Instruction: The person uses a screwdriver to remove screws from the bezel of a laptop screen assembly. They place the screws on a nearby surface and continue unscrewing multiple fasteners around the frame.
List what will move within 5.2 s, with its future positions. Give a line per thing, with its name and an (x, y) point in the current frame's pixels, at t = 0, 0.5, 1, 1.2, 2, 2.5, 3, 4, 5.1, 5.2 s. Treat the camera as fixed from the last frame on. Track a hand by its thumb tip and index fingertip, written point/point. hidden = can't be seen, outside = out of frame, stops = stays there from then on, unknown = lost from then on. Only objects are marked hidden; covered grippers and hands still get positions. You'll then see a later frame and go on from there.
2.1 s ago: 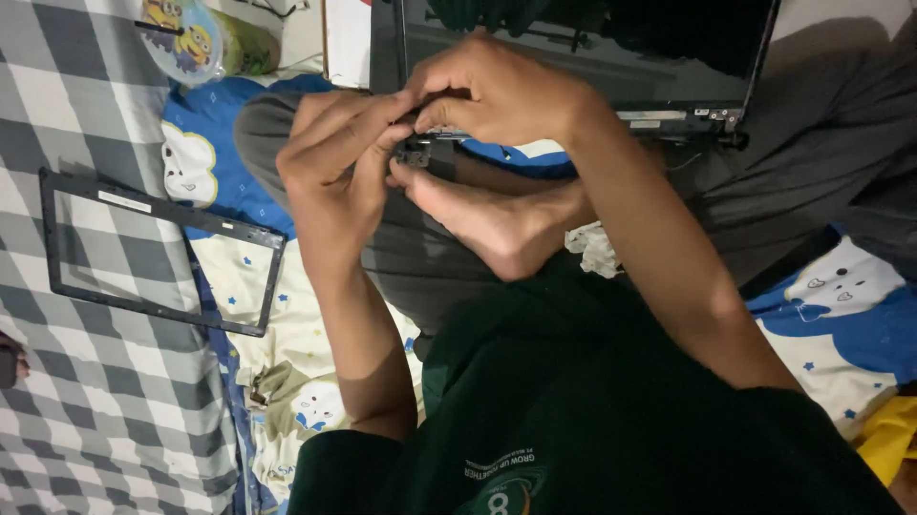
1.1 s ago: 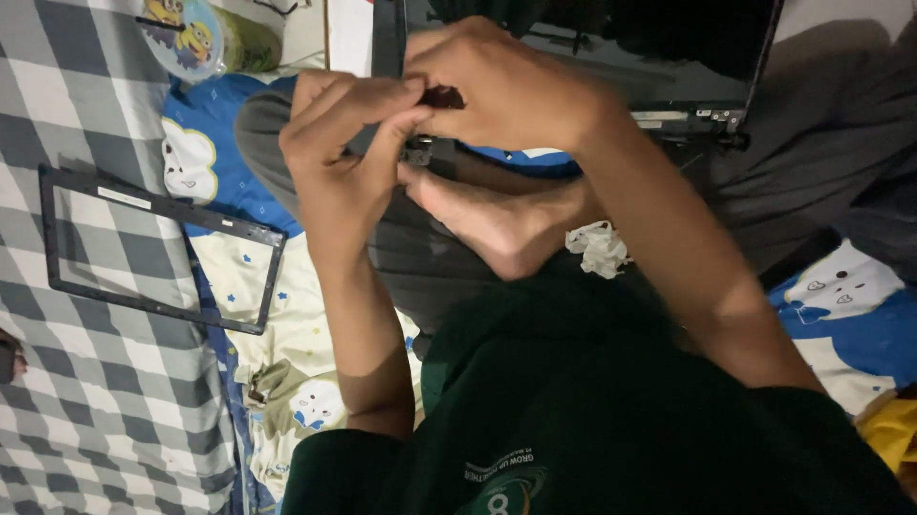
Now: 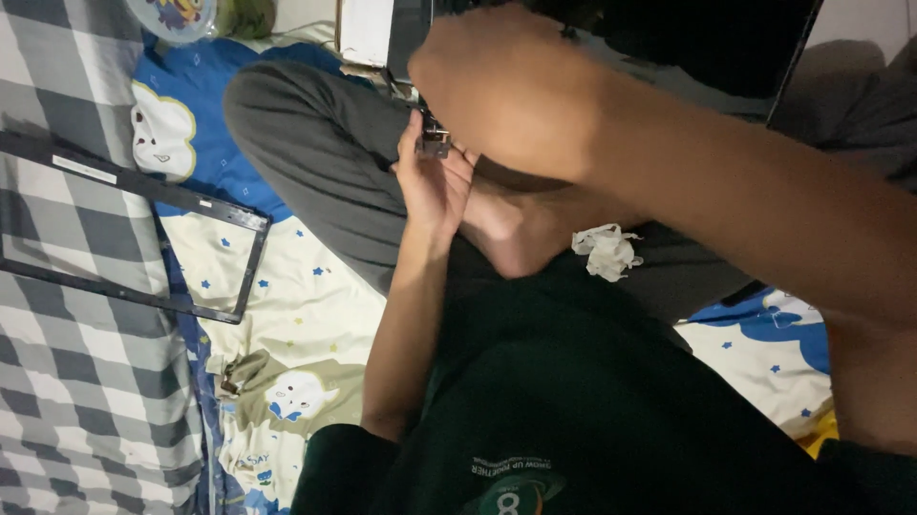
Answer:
left hand: (419, 114)/(439, 111) (412, 122)/(428, 88) (473, 140)/(459, 158) (473, 139)/(451, 145) (476, 137)/(428, 157) (423, 149)/(420, 149) (463, 124)/(437, 140) (431, 143)/(431, 145) (467, 118)/(459, 116) (464, 140)/(457, 150)
right hand: (472, 96)/(488, 118) (471, 67)/(456, 68) (457, 103)/(448, 119) (447, 87)/(447, 114) (447, 108)/(445, 122) (471, 72)/(465, 109) (461, 87)/(458, 109) (468, 75)/(456, 112) (467, 75)/(456, 106) (466, 88)/(453, 106)

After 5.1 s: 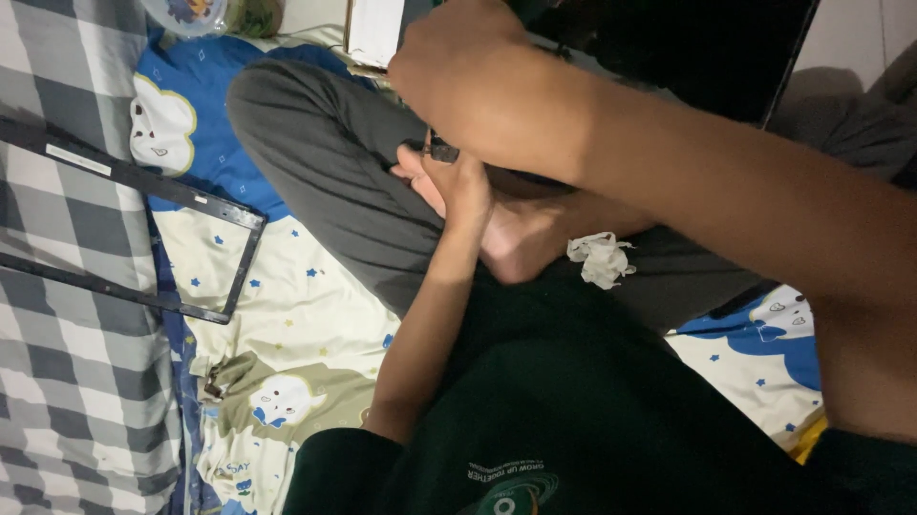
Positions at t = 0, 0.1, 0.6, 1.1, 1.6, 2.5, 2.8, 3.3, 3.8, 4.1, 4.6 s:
black precision screwdriver: hidden hidden hidden hidden hidden (576, 177) (603, 188) stops
left hand: (469, 127)/(461, 125) (465, 148)/(458, 158) (471, 134)/(460, 156) (458, 134)/(432, 149) (473, 118)/(465, 107) (475, 121)/(473, 119) (462, 110)/(461, 112) (465, 112)/(457, 114) stops
right hand: (472, 85)/(461, 114) (470, 97)/(457, 114) (470, 93)/(452, 117) (449, 104)/(448, 130) (507, 94)/(518, 98) (596, 174)/(588, 168) (617, 182)/(607, 175) (620, 179)/(609, 178) (617, 178)/(606, 176) (615, 179)/(603, 175) (611, 183)/(600, 181)

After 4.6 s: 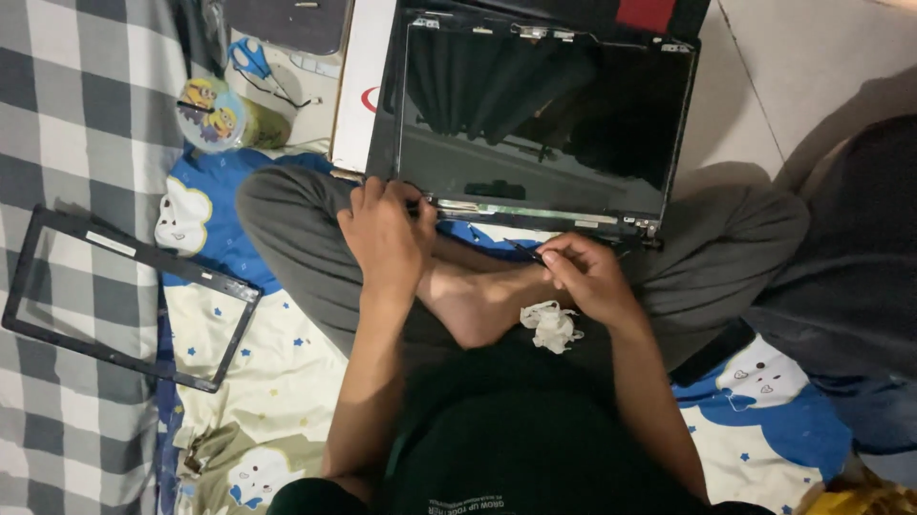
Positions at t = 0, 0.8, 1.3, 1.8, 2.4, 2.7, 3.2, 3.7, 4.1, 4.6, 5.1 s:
black precision screwdriver: (542, 257) (540, 253) (541, 255) (540, 256) (544, 257) (541, 258) (542, 259) (544, 259) (544, 253) (509, 227) (468, 152)
left hand: (426, 203)/(414, 201) (427, 206)/(417, 201) (423, 202)/(410, 200) (421, 201)/(409, 200) (419, 204)/(407, 202) (417, 197)/(409, 201) (413, 183)/(408, 200) (421, 187)/(409, 193) (416, 202)/(400, 199) (379, 207)/(386, 200) (383, 174)/(393, 156)
right hand: (547, 254)/(539, 252) (550, 250)/(542, 248) (551, 253)/(541, 252) (550, 254)/(540, 253) (553, 254)/(543, 252) (552, 257)/(542, 255) (552, 257)/(543, 256) (553, 256)/(544, 254) (552, 277)/(548, 244) (521, 236)/(496, 206) (445, 164)/(438, 172)

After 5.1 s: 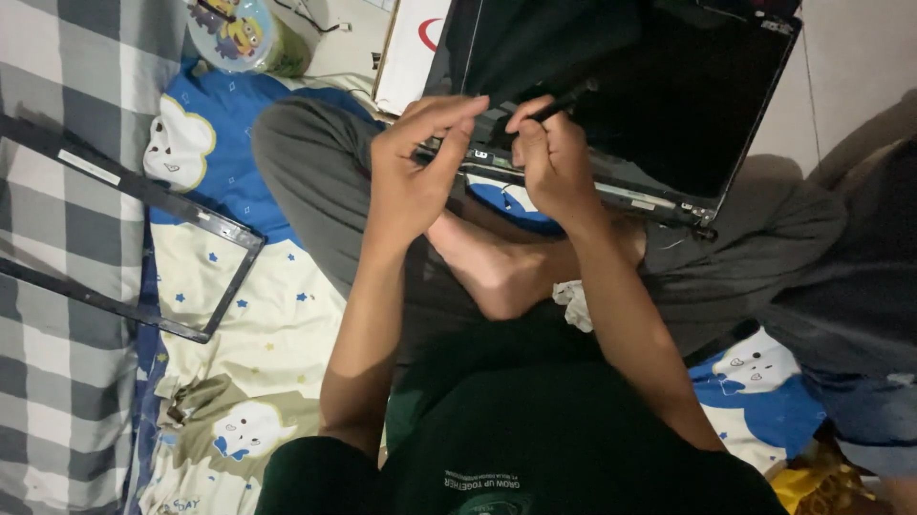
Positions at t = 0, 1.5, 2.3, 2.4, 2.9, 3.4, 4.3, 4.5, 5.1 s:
black precision screwdriver: (550, 109) (528, 146) (531, 144) (535, 146) (558, 134) (568, 150) (558, 151) (557, 152) (544, 162)
left hand: (469, 123)/(486, 102) (499, 137)/(539, 126) (514, 137)/(530, 125) (505, 140)/(536, 120) (472, 127)/(478, 115) (473, 164)/(470, 156) stops
right hand: (524, 120)/(508, 128) (492, 141)/(478, 142) (485, 146)/(487, 153) (490, 147)/(475, 140) (523, 145)/(524, 137) (552, 152)/(559, 144) (540, 152)/(546, 147) (539, 152)/(544, 147) (522, 161)/(528, 158)

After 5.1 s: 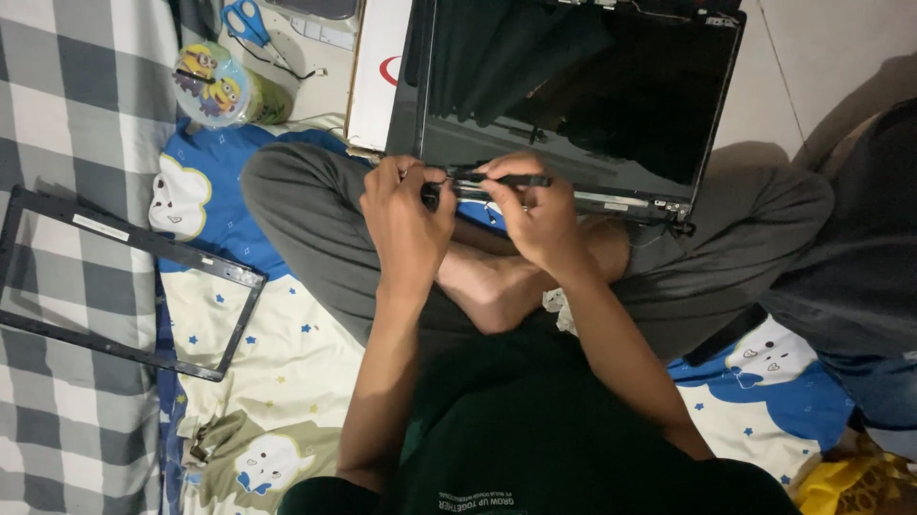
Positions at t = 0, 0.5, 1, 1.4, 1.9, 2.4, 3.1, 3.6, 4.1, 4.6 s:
black precision screwdriver: (504, 179) (521, 172) (515, 175) (517, 173) (519, 173) (533, 177) (621, 246) stops
left hand: (445, 188)/(439, 183) (444, 188)/(437, 180) (448, 186)/(443, 181) (448, 188)/(442, 184) (445, 184)/(442, 181) (449, 193)/(444, 192) (272, 18)/(267, 31) outside outside outside
right hand: (484, 180)/(488, 176) (509, 171)/(514, 168) (504, 173)/(510, 169) (504, 172)/(511, 168) (505, 173)/(512, 169) (518, 179)/(524, 173) (609, 246)/(615, 245) (619, 251)/(626, 246) (610, 255)/(616, 247) (611, 251)/(615, 246)

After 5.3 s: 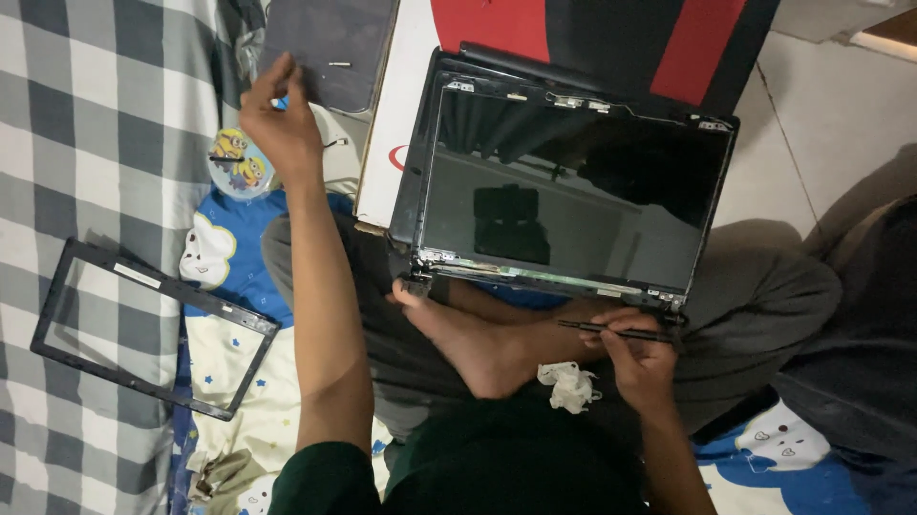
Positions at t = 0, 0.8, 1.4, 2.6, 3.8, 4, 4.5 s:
left hand: (296, 77)/(292, 61) (288, 85)/(310, 63) (302, 78)/(310, 71) (291, 67)/(295, 68) (297, 60)/(299, 67) (298, 61)/(300, 68) (291, 72)/(274, 87)

